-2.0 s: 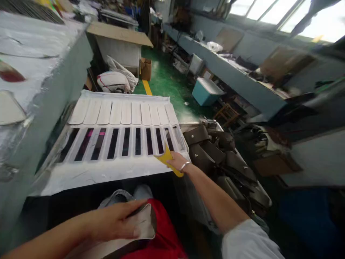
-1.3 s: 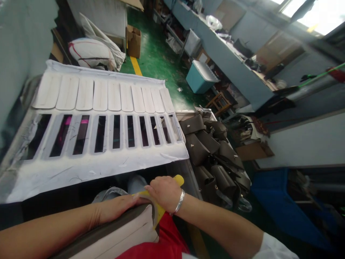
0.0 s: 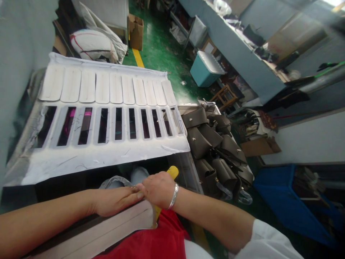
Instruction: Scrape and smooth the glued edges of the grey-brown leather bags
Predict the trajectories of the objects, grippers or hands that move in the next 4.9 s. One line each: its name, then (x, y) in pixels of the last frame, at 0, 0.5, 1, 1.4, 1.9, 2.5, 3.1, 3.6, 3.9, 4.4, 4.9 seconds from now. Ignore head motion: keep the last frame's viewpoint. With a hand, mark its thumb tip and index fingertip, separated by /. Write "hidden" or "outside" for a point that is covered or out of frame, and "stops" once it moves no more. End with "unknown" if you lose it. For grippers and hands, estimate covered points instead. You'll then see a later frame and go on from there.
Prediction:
yellow plastic scraper: (161, 194) (153, 196) (184, 216) (190, 233) (172, 172) (136, 176) (186, 226) (173, 228) (173, 230) (181, 220) (165, 203)
grey-brown leather bag with cream panel: (111, 229) (103, 248) (114, 248) (116, 244) (94, 247) (88, 244) (88, 250) (90, 251) (87, 256) (89, 252) outside
left hand: (144, 195)/(153, 194) (130, 208)/(135, 200) (156, 202)/(148, 205) (152, 206)/(153, 196) (147, 208)/(150, 189) (141, 209)/(146, 200) (143, 231)/(144, 193) (141, 222)/(148, 192) (141, 221)/(150, 194) (144, 242)/(148, 190) (147, 224)/(154, 195)
right hand: (137, 187)/(146, 189) (139, 186)/(139, 183) (177, 198)/(174, 211) (186, 222)/(178, 216) (162, 171)/(159, 165) (134, 182)/(132, 175) (178, 222)/(181, 237) (166, 227)/(171, 237) (165, 229)/(170, 240) (173, 214)/(175, 225) (168, 192)/(157, 206)

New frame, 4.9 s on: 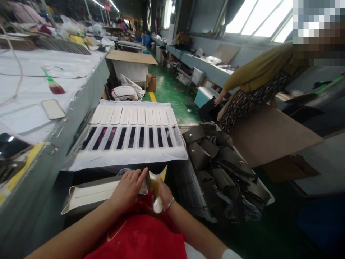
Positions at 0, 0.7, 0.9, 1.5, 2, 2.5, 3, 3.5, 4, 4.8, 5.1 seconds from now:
yellow plastic scraper: (157, 185) (155, 192) (154, 190) (150, 188) (148, 190) (146, 193) (144, 196) (168, 179) (157, 178) (147, 202) (149, 197)
grey-brown leather bag with cream panel: (105, 195) (102, 192) (102, 190) (101, 189) (100, 188) (98, 187) (101, 192) (100, 192) (100, 194) (103, 192) (105, 190)
left hand: (140, 191)/(147, 169) (135, 187)/(146, 166) (136, 187)/(145, 166) (137, 188)/(146, 169) (130, 188)/(144, 169) (125, 192)/(139, 169) (131, 198)/(137, 172) (133, 196)/(135, 172) (135, 197)/(136, 172) (136, 199)/(138, 172) (138, 198)/(139, 171)
right hand: (159, 176)/(151, 187) (148, 188)/(160, 202) (147, 186)/(155, 201) (145, 184)/(155, 198) (145, 187)/(149, 198) unknown

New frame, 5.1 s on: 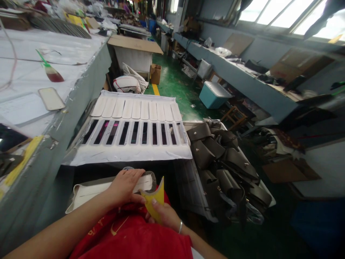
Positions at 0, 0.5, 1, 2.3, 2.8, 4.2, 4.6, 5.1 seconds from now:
yellow plastic scraper: (155, 202) (181, 195) (163, 189) (164, 191) (162, 186) (170, 187) (161, 200) (156, 193)
left hand: (143, 201)/(144, 172) (147, 203)/(144, 172) (146, 195)/(147, 171) (144, 196)/(147, 173) (144, 193)/(147, 171) (146, 190)/(148, 169) (137, 196)/(146, 172) (133, 196)/(146, 171)
right hand: (154, 197)/(147, 218) (173, 193)/(171, 198) (152, 195)/(153, 186) (149, 197)/(150, 191) (150, 191)/(150, 195) (166, 184)/(162, 192) (157, 197)/(161, 210) (154, 192)/(161, 207)

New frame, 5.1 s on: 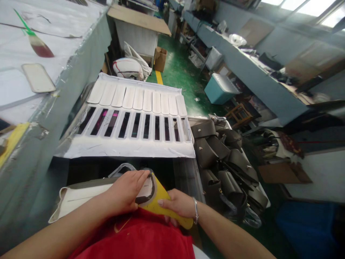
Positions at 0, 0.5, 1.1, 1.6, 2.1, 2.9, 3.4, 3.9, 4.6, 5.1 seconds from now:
yellow plastic scraper: (161, 201) (153, 197) (167, 189) (171, 195) (174, 197) (172, 195) (170, 194) (167, 191) (162, 211) (158, 210)
grey-brown leather bag with cream panel: (101, 197) (100, 199) (103, 203) (109, 203) (115, 204) (111, 203) (110, 201) (108, 199) (106, 203) (104, 201)
left hand: (135, 200)/(150, 172) (132, 200)/(150, 173) (149, 205)/(150, 196) (150, 200)/(151, 200) (151, 200)/(152, 201) (153, 195)/(152, 198) stops
right hand: (160, 201)/(166, 216) (152, 195)/(154, 209) (158, 199)/(157, 186) (156, 205)/(156, 193) (162, 205)/(162, 190) unknown

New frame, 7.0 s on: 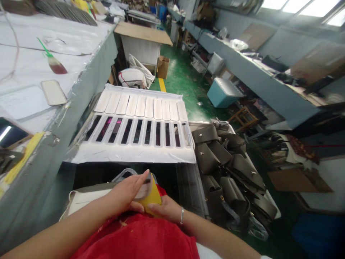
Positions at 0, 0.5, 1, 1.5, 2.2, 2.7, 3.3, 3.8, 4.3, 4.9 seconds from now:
yellow plastic scraper: (153, 199) (179, 198) (179, 193) (179, 189) (178, 191) (177, 192) (160, 176) (173, 197) (160, 185) (107, 179)
left hand: (140, 210)/(149, 172) (139, 207)/(141, 180) (142, 201)/(143, 181) (142, 206)/(141, 181) (144, 200)/(142, 181) (144, 207)/(141, 183) (144, 199)/(142, 185) (142, 206)/(141, 183) (140, 209)/(139, 182) (48, 194)/(80, 184)
right hand: (148, 206)/(147, 211) (170, 192)/(168, 199) unknown

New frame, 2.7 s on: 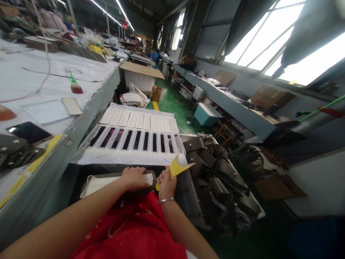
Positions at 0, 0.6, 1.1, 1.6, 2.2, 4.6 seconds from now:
yellow plastic scraper: (174, 170) (161, 161) (171, 176) (162, 166) (120, 166) (110, 170)
left hand: (149, 186)/(145, 173) (149, 181)/(146, 174) (147, 185)/(145, 172) (147, 185)/(144, 168) (76, 173)/(97, 171) (82, 171)/(94, 171)
right hand: (167, 167)/(166, 169) (156, 164)/(156, 165) (165, 171)/(165, 172) (156, 163)/(157, 168) (119, 163)/(122, 165) (91, 167)/(104, 167)

